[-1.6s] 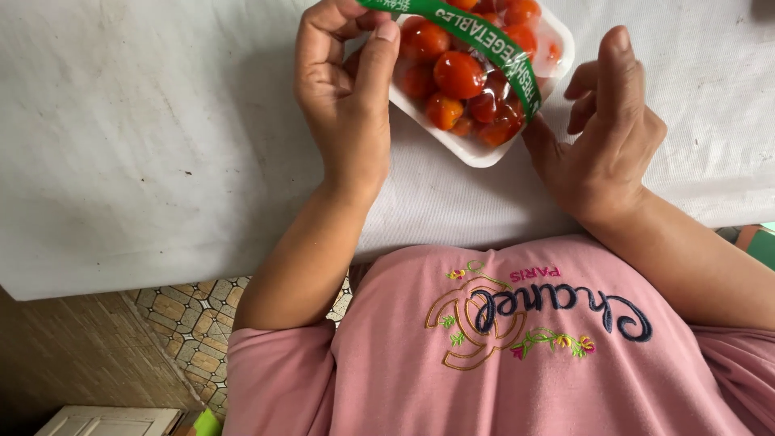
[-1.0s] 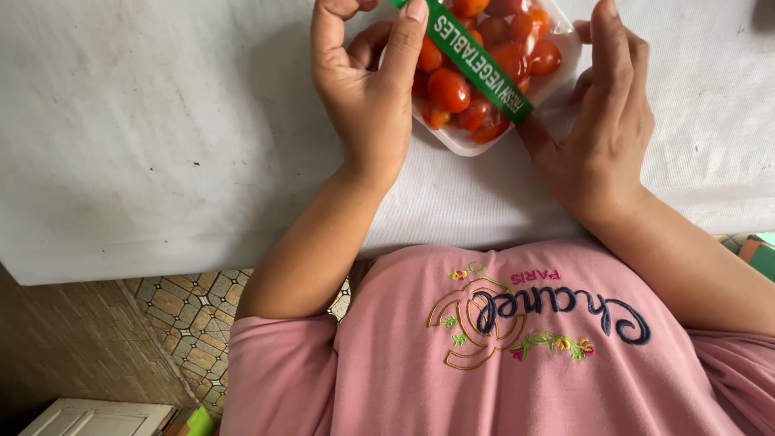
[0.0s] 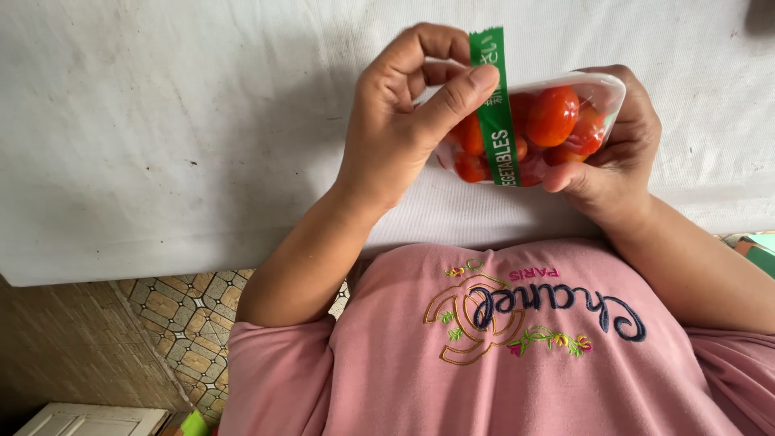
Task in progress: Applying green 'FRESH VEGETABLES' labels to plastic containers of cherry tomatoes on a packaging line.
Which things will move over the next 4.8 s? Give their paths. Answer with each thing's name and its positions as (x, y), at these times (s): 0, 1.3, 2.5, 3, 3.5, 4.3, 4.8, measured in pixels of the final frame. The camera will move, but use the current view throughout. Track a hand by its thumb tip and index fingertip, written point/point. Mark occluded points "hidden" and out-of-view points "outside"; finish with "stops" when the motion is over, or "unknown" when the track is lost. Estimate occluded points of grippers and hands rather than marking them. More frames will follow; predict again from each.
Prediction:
wrapped cherry tomato tray: (530, 131) outside outside stops
wrapped cherry tomato tray: hidden outside outside outside outside outside (510, 157)
green FRESH VEGETABLES label strip: (495, 115) outside hidden hidden hidden hidden hidden
left hand: (487, 80)/(469, 68) (478, 106)/(482, 99) (505, 109)/(507, 100) (449, 114)/(455, 95) (429, 92)/(435, 82) (147, 11)/outside (378, 62)/(416, 85)
right hand: (556, 188)/(568, 103) outside unknown

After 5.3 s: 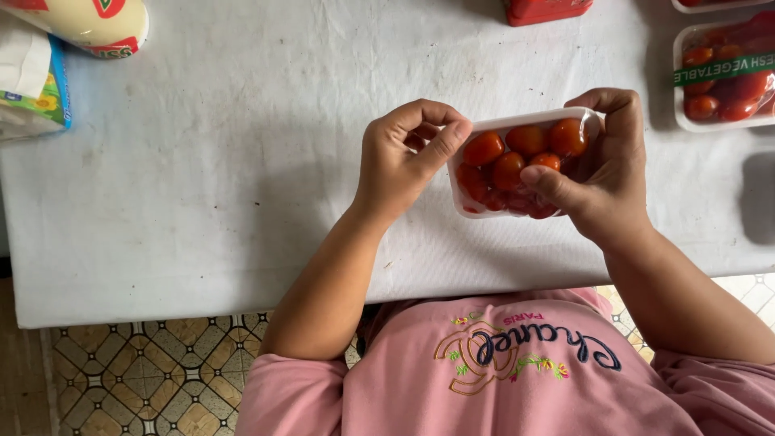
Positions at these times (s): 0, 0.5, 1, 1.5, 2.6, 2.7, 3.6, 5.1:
wrapped cherry tomato tray: (523, 166) (506, 148) (503, 141) (501, 155) stops
green FRESH VEGETABLES label strip: hidden hidden hidden hidden (602, 46) (594, 56) (524, 129) (488, 157)
left hand: (465, 126)/(463, 133) (438, 101)/(434, 80) (466, 137)/(434, 83) (523, 36)/outside outside/(539, 10) outside (489, 66)/(483, 72) (470, 129)/(447, 112)
right hand: (529, 174)/(580, 115) (516, 134)/(545, 100) (483, 126)/(515, 94) outside (624, 120)/(608, 141) (610, 129)/(599, 142) (560, 201)/(562, 209) (530, 210)/(554, 153)

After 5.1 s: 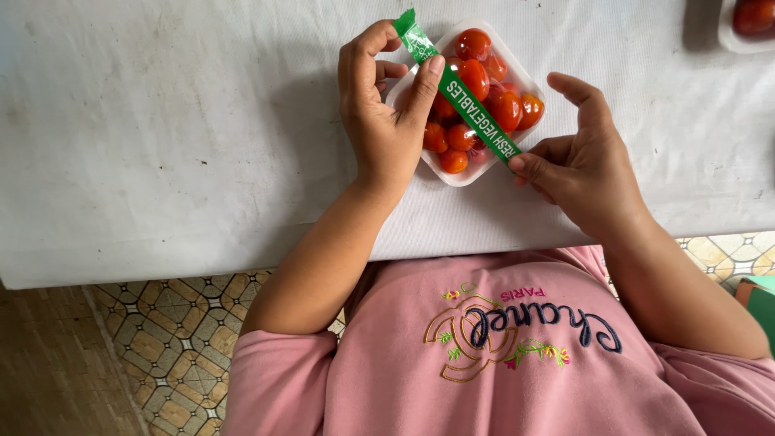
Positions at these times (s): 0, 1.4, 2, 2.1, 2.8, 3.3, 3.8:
wrapped cherry tomato tray: (470, 104) (466, 95) (463, 96) (462, 96) (470, 101) (513, 75) (720, 124)
green FRESH VEGETABLES label strip: (463, 97) (454, 94) (463, 96) (462, 96) (477, 96) (497, 86) (699, 115)
left hand: (434, 62)/(403, 39) (421, 41)/(405, 36) (423, 41)/(403, 84) (424, 40)/(409, 70) (429, 40)/(427, 71) (446, 27)/(447, 72) (712, 40)/(695, 69)
right hand: (514, 161)/(551, 85) (506, 143)/(528, 101) (515, 146)/(543, 92) (515, 145)/(543, 91) (537, 147)/(550, 87) (552, 134)/(629, 78) outside

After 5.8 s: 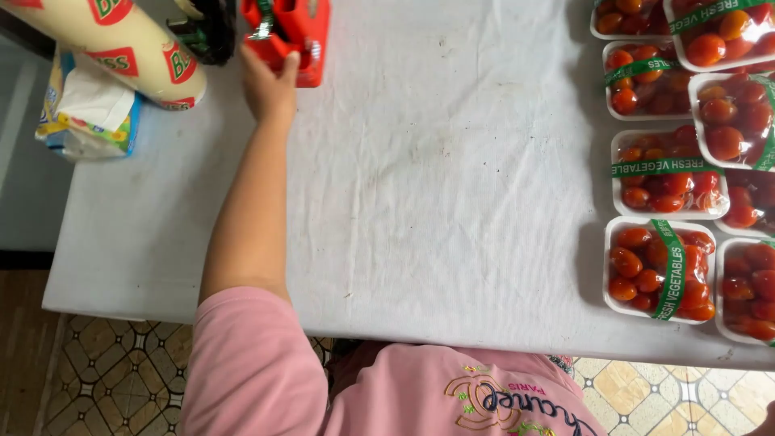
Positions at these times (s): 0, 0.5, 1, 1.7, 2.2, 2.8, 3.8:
wrapped cherry tomato tray: (751, 291) (751, 291) (751, 291) outside outside (643, 23) outside
wrapped cherry tomato tray: (661, 269) (661, 269) (661, 269) (698, 282) (667, 264) (420, 32) outside
red tape dispenser: (287, 36) (243, 40) (245, 31) stops
green FRESH VEGETABLES label strip: outside outside outside outside outside (644, 25) outside
green FRESH VEGETABLES label strip: (671, 269) (671, 269) (671, 269) (732, 289) (684, 267) (418, 31) outside
left hand: (294, 52)/(249, 40) (249, 55)/(199, 44) (441, 114)/(432, 91) (688, 253)/(673, 259) (643, 232)/(646, 254) outside (478, 41)/outside

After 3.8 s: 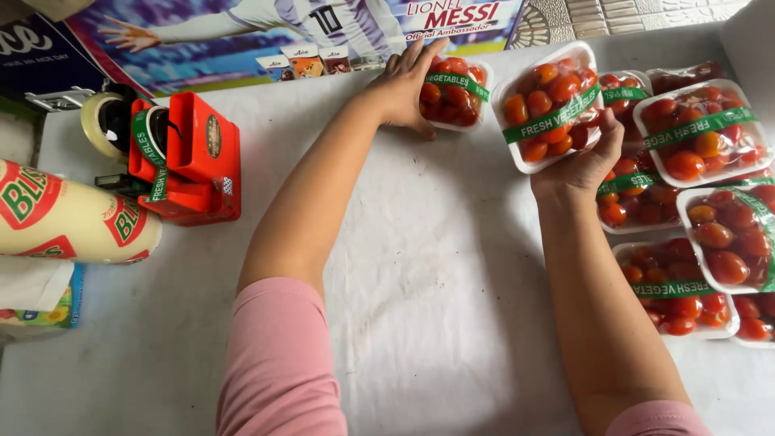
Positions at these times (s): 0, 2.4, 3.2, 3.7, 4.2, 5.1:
wrapped cherry tomato tray: (551, 107) (465, 93) stops
wrapped cherry tomato tray: (453, 93) hidden hidden hidden (520, 69) (520, 69)
wrapped cherry tomato tray: (700, 131) (621, 132) (490, 148) (481, 138) stops
wrapped cherry tomato tray: (735, 236) (735, 236) (735, 236) (735, 236) (703, 220) (710, 191)
green FRESH VEGETABLES label strip: (553, 117) (512, 117) hidden hidden hidden hidden
green FRESH VEGETABLES label strip: (455, 81) hidden hidden hidden (527, 71) (527, 71)
left hand: (433, 143)/(443, 39) (548, 149)/(526, 106) (464, 160)/(453, 165) (448, 154)/(423, 127) (670, 280)/(644, 226) (641, 189)/(644, 163)
right hand: (604, 112)/(583, 88) (598, 150)/(606, 113) (517, 149)/(520, 144) (529, 166)/(568, 121) outside outside

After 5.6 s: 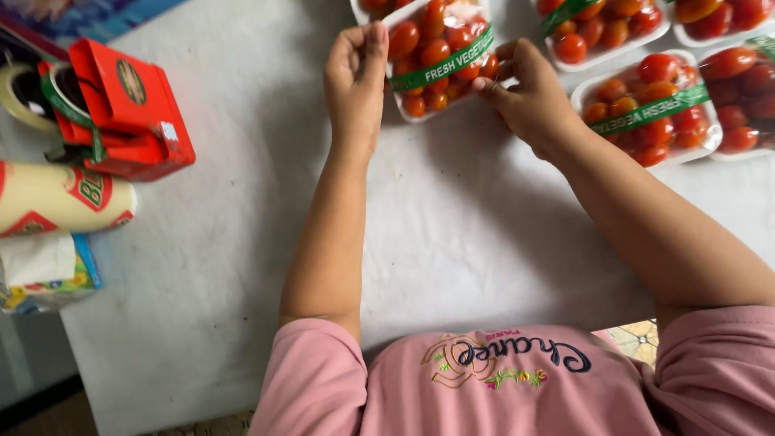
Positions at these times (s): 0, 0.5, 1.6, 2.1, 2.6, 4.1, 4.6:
wrapped cherry tomato tray: (438, 55) (433, 75) (422, 56) stops
wrapped cherry tomato tray: (647, 111) (647, 111) (647, 135) (598, 135) (459, 121) (438, 126) (438, 126)
left hand: (378, 32)/(382, 34) (375, 37)/(375, 48) (584, 142)/(582, 110) (499, 142)/(515, 135) (403, 133)/(416, 133) (351, 118)/(337, 100) (348, 127)/(338, 111)
right hand: (477, 80)/(492, 65) (467, 103)/(482, 78) (700, 169)/(690, 155) (663, 76)/(629, 78) (491, 88)/(486, 65) unknown

